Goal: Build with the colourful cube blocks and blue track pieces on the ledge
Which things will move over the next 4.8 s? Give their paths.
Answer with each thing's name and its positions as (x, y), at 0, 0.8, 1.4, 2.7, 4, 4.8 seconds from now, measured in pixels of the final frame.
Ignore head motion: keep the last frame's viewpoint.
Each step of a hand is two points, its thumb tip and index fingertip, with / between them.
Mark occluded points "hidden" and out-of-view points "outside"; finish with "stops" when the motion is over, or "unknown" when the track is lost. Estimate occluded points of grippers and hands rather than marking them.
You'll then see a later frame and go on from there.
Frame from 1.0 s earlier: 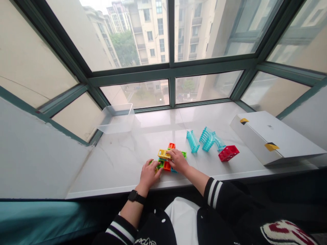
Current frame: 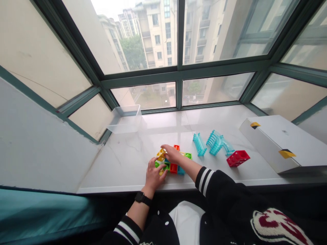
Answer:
red cube block stack: (238, 159) (238, 158) (188, 166) (171, 156) (178, 163) (178, 161)
left hand: (165, 169)/(165, 166) (165, 168)/(161, 157) (183, 174)/(182, 159) (159, 155)/(159, 153) (162, 159)/(160, 157) (163, 158)/(165, 156)
right hand: (166, 155)/(160, 148) (237, 157)/(246, 150) (190, 172)/(189, 161) (173, 160)/(171, 154) (169, 157)/(163, 155) (183, 159)/(182, 153)

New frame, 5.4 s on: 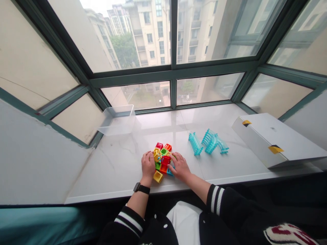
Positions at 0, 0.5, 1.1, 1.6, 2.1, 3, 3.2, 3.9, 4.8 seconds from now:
yellow cube block stack: (157, 154) (149, 157) stops
red cube block stack: (166, 162) (159, 164) stops
cluster of colourful cube blocks: (162, 163) (155, 164) stops
bunch of straight blue track pieces: (195, 144) (195, 144) (195, 144) (193, 141) (184, 157) (186, 156) (187, 156) (188, 160) (181, 161)
bunch of curved blue track pieces: (209, 142) (209, 142) (209, 142) (209, 142) (209, 142) (209, 142) (209, 142) (206, 142) (191, 156)
left hand: (151, 154)/(155, 153) (139, 155)/(144, 154) (173, 173)/(173, 167) unknown
right hand: (169, 165)/(169, 155) (165, 169)/(164, 158) (207, 152)/(206, 144) (192, 145)/(197, 140) (187, 165)/(188, 157) (187, 164)/(189, 153) (205, 150)/(208, 141) unknown

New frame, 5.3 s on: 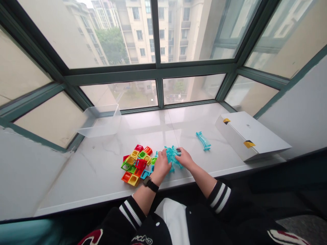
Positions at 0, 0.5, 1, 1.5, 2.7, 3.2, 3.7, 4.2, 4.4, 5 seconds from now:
small stack of curved blue tracks: (203, 142) (203, 142) (203, 142) (203, 142) (203, 142) (203, 142) (202, 139) (177, 146) (168, 151) (182, 146)
left hand: (169, 163)/(167, 150) (166, 161)/(165, 147) (165, 159)/(161, 144) (172, 156)/(166, 142) (179, 162)/(175, 148) (178, 164)/(175, 147) (175, 161)/(173, 147) (167, 156)/(163, 145) (163, 154)/(157, 144) (169, 154)/(165, 142)
right hand: (176, 157)/(176, 151) (178, 156)/(178, 151) (180, 156)/(179, 150) (180, 155)/(180, 149) (181, 150)/(183, 148) (181, 148)/(182, 143) (200, 140)/(205, 134) (180, 151)/(182, 147) (170, 156)/(172, 153) (182, 149)/(185, 145)

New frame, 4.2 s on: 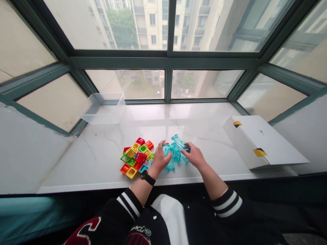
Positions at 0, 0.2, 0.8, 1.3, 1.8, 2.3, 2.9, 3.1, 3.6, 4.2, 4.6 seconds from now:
cluster of colourful cube blocks: (137, 159) (137, 159) (137, 159) (137, 159) (137, 159) (137, 159) (137, 159) (137, 159) (137, 159) (137, 159) (129, 154)
bunch of straight blue track pieces: (171, 158) (169, 158) (173, 156) (175, 155) (174, 156) (173, 156) (176, 156) (177, 156) (174, 154) (173, 154) (165, 154)
bunch of curved blue track pieces: (175, 154) (171, 154) (176, 153) (177, 153) (177, 153) (177, 153) (180, 154) (181, 155) (181, 156) (176, 154) (168, 153)
small stack of curved blue tracks: (180, 144) (170, 148) (185, 145) (181, 149) hidden hidden hidden hidden hidden hidden hidden
left hand: (169, 153)/(166, 141) (165, 151)/(159, 140) (171, 151)/(168, 138) (177, 163)/(176, 145) (172, 156)/(174, 144) (169, 154)/(169, 143) (175, 154)/(174, 143) (175, 157)/(176, 151) (177, 162)/(182, 161) (172, 166)/(169, 151) (161, 166)/(161, 152)
right hand: (183, 150)/(185, 146) (171, 153)/(174, 150) (185, 149)/(188, 145) (182, 151)/(181, 147) (179, 149)/(179, 148) (181, 147)/(181, 148) (181, 143)/(182, 145) (177, 137)/(177, 138) (167, 143)/(164, 142) (184, 151)/(184, 144) (175, 152)/(174, 145)

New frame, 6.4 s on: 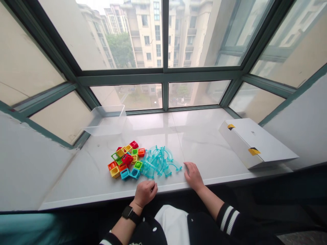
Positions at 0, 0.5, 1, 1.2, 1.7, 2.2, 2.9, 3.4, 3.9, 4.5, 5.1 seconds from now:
bunch of straight blue track pieces: (157, 162) (157, 162) (159, 161) (159, 161) (165, 161) (167, 161) (164, 163) (164, 163) (164, 163) (164, 163) (159, 164)
bunch of curved blue track pieces: (161, 161) (161, 161) (161, 161) (161, 161) (166, 160) (169, 161) (167, 162) (167, 162) (167, 162) (167, 162) (161, 162)
left hand: (155, 184)/(153, 191) (152, 172)/(152, 168) (159, 161)/(156, 153) (159, 160)/(157, 152) (166, 162)/(163, 153) (165, 161)/(163, 153) (161, 164)/(160, 156) (152, 161)/(150, 169) (151, 164)/(150, 170) (150, 165)/(149, 172) (147, 162)/(148, 167)
right hand: (187, 171)/(183, 163) (182, 164)/(180, 158) (163, 164)/(161, 154) (163, 164)/(161, 155) (170, 164)/(167, 155) (177, 158)/(174, 152) (187, 165)/(185, 162) (188, 165)/(186, 163) (186, 167)/(185, 166) (175, 165)/(173, 158) (162, 170)/(156, 161)

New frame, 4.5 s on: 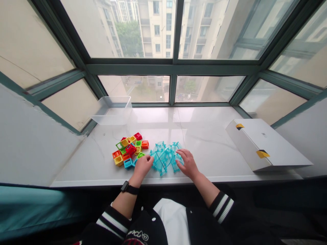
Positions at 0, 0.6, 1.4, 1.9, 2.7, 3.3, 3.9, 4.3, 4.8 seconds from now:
single straight blue track piece: hidden hidden hidden (168, 159) (179, 149) (190, 142) (187, 142) stops
left hand: (152, 158)/(151, 164) (150, 154)/(150, 159) (149, 154)/(149, 160) (157, 151)/(158, 155) (162, 153)/(163, 154) (156, 168)/(158, 160) stops
right hand: (177, 160)/(175, 152) (163, 163)/(159, 154) (176, 158)/(174, 151) (172, 170)/(169, 159) (184, 162)/(185, 149) (190, 148)/(190, 146) (189, 149)/(189, 146) stops

